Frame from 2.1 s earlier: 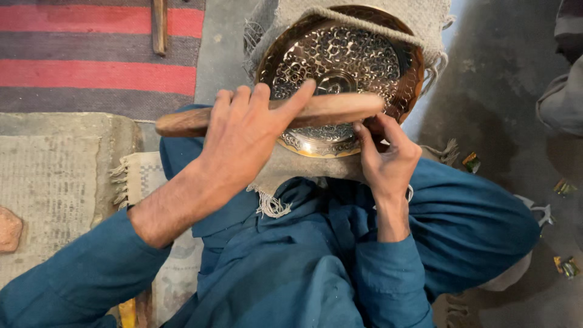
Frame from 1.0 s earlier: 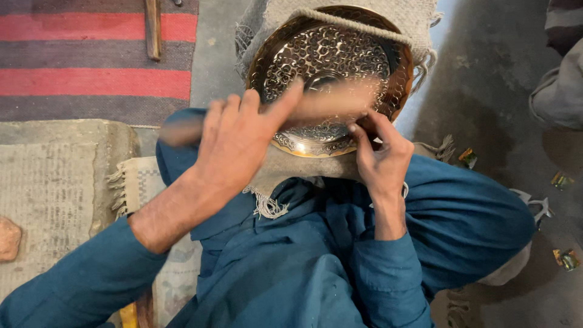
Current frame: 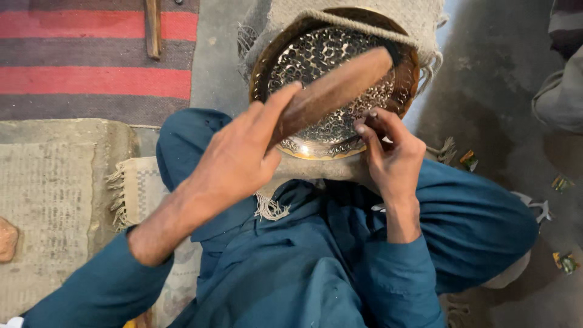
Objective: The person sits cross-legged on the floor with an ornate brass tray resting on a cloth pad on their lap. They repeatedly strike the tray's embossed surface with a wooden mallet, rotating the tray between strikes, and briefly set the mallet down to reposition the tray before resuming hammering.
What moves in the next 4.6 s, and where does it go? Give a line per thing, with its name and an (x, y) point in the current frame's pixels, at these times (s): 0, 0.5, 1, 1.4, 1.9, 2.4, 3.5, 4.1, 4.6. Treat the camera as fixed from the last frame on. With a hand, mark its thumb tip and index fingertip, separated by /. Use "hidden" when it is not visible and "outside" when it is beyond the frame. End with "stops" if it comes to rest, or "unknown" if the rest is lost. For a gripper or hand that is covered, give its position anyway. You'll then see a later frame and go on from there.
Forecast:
wooden mallet stick: (293, 113) (271, 129) (292, 114) (291, 114) (277, 126) (298, 115) (245, 236) stops
small metal chisel: (373, 119) (374, 127) (372, 120) (371, 120) (374, 124) (376, 120) (425, 107) (432, 52) hidden
left hand: (273, 150)/(292, 86) (263, 135)/(303, 92) (273, 139)/(295, 82) (270, 143)/(291, 86) (263, 137)/(300, 90) (281, 144)/(301, 79) (244, 182)/(244, 171) (260, 80)/(261, 60) (279, 113)/(243, 60)
right hand: (361, 127)/(368, 114) (361, 126)/(371, 111) (360, 126)/(371, 112) (359, 125)/(369, 111) (363, 127)/(369, 115) (365, 123)/(374, 109) (438, 83)/(430, 75) (417, 44)/(413, 50) (425, 58)/(415, 59)

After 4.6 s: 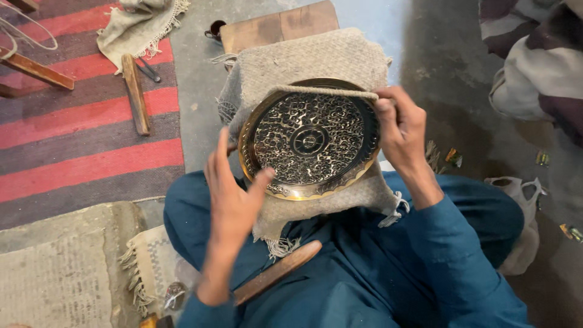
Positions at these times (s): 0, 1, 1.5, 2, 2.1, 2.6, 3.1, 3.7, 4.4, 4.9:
wooden mallet stick: (268, 278) (268, 278) (268, 278) (268, 278) (268, 278) (268, 284) (231, 188) (238, 162) (229, 157) (254, 154)
small metal chisel: hidden hidden hidden (449, 55) (409, 137) (314, 180) (318, 176) stops
left hand: (271, 171)/(229, 134) (171, 37)/outside unknown
right hand: (383, 98)/(375, 98) outside/(209, 299) (275, 155)/(286, 138) (438, 18)/(442, 15) (426, 110)/(428, 107) (316, 179)/(321, 167) stops

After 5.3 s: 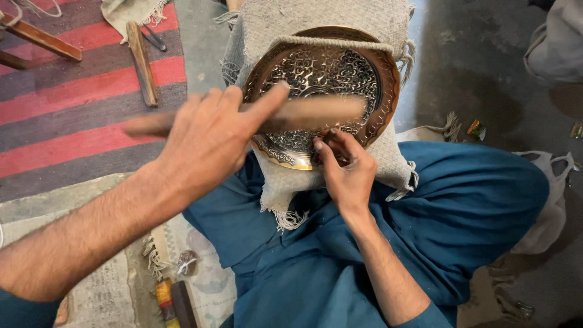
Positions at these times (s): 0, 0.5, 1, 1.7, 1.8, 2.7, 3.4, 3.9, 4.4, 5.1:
wooden mallet stick: (244, 118) (225, 121) (247, 120) (257, 127) (265, 128) (238, 123) (230, 125) (261, 119) (276, 112) (257, 135)
left hand: (241, 124)/(279, 88) (239, 123)/(277, 87) (242, 133)/(280, 87) (244, 143)/(277, 91) (243, 153)/(277, 97) (243, 128)/(277, 91) (238, 126)/(277, 88) (243, 135)/(274, 91) (248, 136)/(282, 82) (244, 153)/(267, 107)

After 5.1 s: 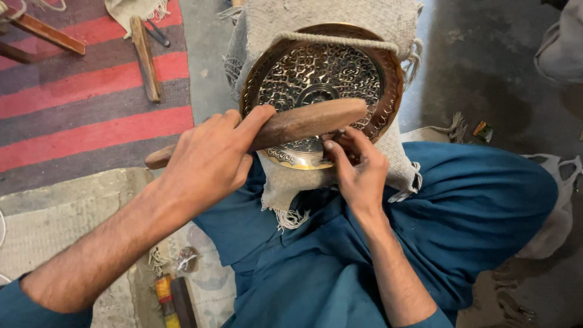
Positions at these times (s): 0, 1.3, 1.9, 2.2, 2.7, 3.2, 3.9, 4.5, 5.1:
wooden mallet stick: (258, 133) (238, 129) (239, 126) (245, 129) (260, 111) (265, 137) (241, 133) (250, 128) (266, 123)
left hand: (245, 151)/(269, 105) (242, 137)/(274, 94) (240, 136)/(270, 94) (243, 141)/(272, 93) (249, 127)/(283, 81) (246, 156)/(271, 110) (244, 137)/(280, 93) (244, 140)/(275, 97) (244, 138)/(278, 97)

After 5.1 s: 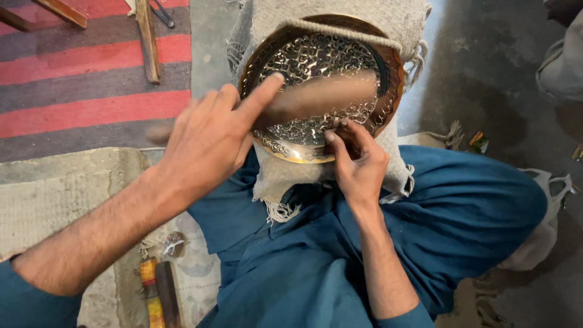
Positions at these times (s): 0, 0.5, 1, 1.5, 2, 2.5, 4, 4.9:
wooden mallet stick: (264, 109) (273, 98) (255, 116) (274, 103) (255, 120) (244, 127) (255, 126) (248, 129)
left hand: (240, 123)/(278, 84) (247, 125)/(279, 72) (239, 131)/(275, 86) (254, 137)/(277, 76) (244, 132)/(278, 87) (246, 133)/(275, 83) (246, 143)/(271, 91) (245, 134)/(278, 90)
right hand: (333, 137)/(339, 124) (336, 133)/(345, 123) (339, 132)/(346, 121) (335, 132)/(344, 120) (335, 134)/(343, 122) (336, 134)/(345, 121) (341, 131)/(349, 118) (340, 132)/(349, 117)

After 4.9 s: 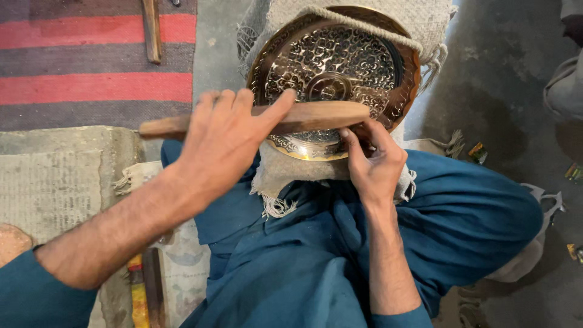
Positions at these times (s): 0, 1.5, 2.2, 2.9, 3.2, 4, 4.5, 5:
wooden mallet stick: (255, 120) (248, 119) (264, 122) (264, 133) (280, 117) (259, 124) (276, 120) (269, 128)
left hand: (251, 125)/(290, 83) (247, 121)/(289, 82) (255, 136)/(295, 84) (264, 140)/(292, 88) (253, 136)/(293, 91) (248, 125)/(296, 82) (259, 147)/(276, 95) (257, 143)/(291, 91)

